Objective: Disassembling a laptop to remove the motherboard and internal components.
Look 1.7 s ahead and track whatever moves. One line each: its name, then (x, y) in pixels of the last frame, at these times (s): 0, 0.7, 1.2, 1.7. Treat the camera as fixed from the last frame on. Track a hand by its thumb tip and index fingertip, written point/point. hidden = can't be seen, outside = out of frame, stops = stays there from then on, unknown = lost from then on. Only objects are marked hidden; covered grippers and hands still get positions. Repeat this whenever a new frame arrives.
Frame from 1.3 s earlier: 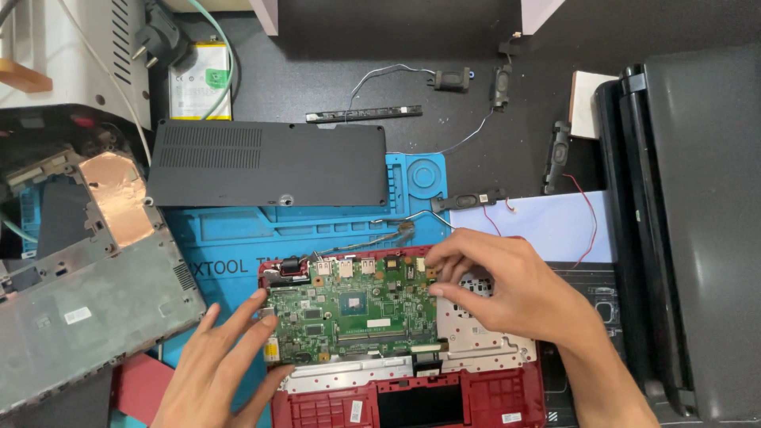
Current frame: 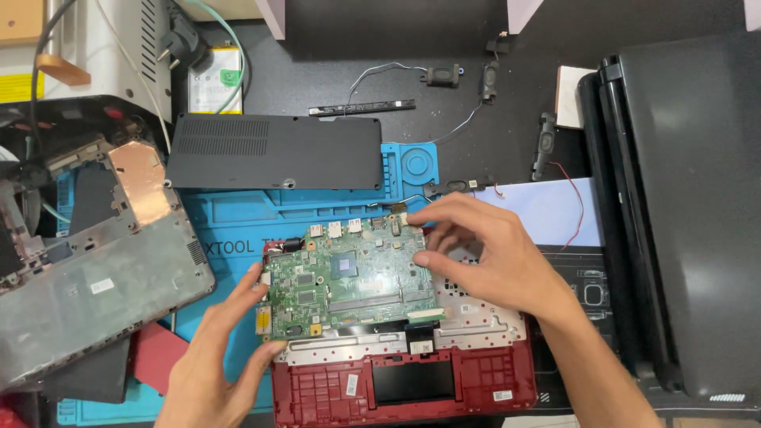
green laptop motherboard: (348, 278) (352, 269) (389, 171) (386, 192)
left hand: (279, 347)/(255, 289) (288, 340)/(261, 311) (382, 349)/(386, 338) (380, 340)/(380, 333)
right hand: (421, 261)/(410, 223) (432, 241)/(422, 195) (487, 190)/(496, 145) (477, 205)/(485, 155)

